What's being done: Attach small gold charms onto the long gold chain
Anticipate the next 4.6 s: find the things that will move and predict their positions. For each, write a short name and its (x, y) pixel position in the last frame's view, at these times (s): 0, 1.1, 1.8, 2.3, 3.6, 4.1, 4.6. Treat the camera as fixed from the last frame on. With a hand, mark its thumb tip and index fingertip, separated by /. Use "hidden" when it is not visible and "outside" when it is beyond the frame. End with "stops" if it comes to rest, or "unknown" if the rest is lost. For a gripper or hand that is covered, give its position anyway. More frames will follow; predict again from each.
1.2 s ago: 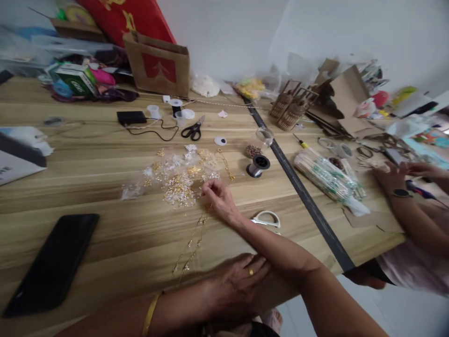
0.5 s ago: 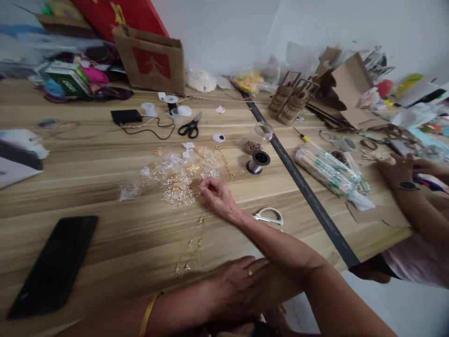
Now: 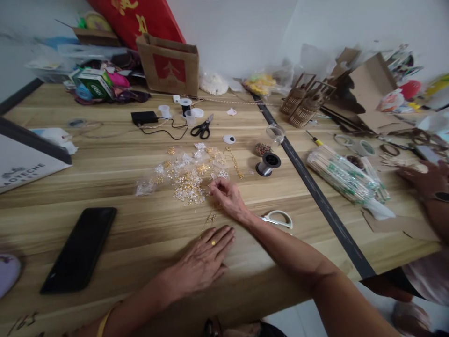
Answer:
long gold chain: (210, 220) (191, 279) (195, 248) (194, 249) stops
left hand: (224, 265)/(235, 240) (222, 235)/(220, 240) (196, 214)/(197, 218) (194, 215)/(196, 218) stops
right hand: (211, 187)/(212, 191) (210, 189)/(211, 192) (206, 196)/(206, 200) (197, 211)/(198, 214) stops

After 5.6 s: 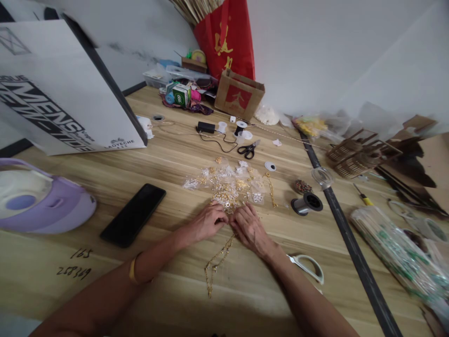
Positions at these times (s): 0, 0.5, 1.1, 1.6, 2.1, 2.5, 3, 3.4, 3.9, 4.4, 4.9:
left hand: (227, 222)/(228, 226) (226, 221)/(227, 226) (226, 222)/(227, 226) (225, 221)/(227, 225) (225, 222)/(227, 226) (224, 218)/(226, 222) (228, 219)/(228, 223) (229, 219)/(226, 225) (229, 211)/(230, 215) (234, 215)/(230, 214) (234, 220)/(230, 217)
right hand: (233, 222)/(232, 224) (232, 222)/(231, 224) (231, 223)/(230, 224) (231, 224)/(228, 224) (232, 222)/(230, 224) (234, 220)/(232, 222) (236, 218)/(234, 221) (236, 218)/(235, 221) (239, 217)/(236, 219) (242, 218)/(239, 221) (243, 219)/(240, 221)

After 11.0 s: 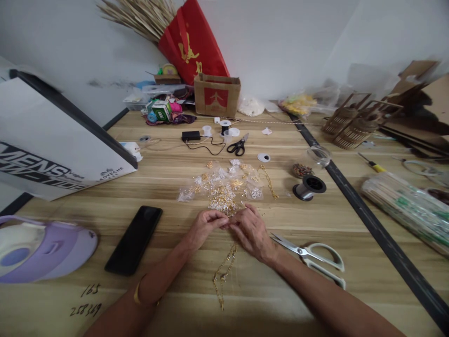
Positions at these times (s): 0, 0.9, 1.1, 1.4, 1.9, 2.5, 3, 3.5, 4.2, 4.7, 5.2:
long gold chain: (225, 266) (224, 269) (223, 270) (223, 270) (224, 270) (224, 273) (223, 274) (223, 275) (224, 271) stops
left hand: (230, 221)/(228, 223) (164, 276)/(178, 257) outside/(182, 328) outside/(198, 324) (202, 322)/(197, 268) outside unknown

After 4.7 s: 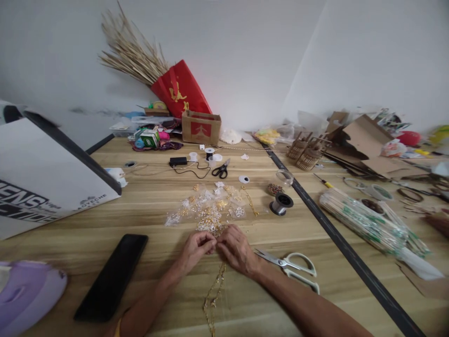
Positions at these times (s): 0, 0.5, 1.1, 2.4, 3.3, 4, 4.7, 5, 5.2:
long gold chain: (215, 288) (215, 289) (221, 281) (223, 282) (220, 283) (218, 282) (216, 287) stops
left hand: (219, 241)/(214, 247) (220, 241)/(214, 247) (226, 212)/(228, 215) (226, 226)/(224, 223) (223, 235)/(221, 236) (222, 237)/(219, 239) (221, 235)/(218, 238) (219, 236)/(219, 235) (219, 236)/(220, 234)
right hand: (221, 245)/(218, 248) (223, 243)/(220, 246) (238, 219)/(237, 224) (237, 225)/(235, 229) (227, 236)/(225, 240) (226, 237)/(222, 241) (226, 237)/(224, 241) stops

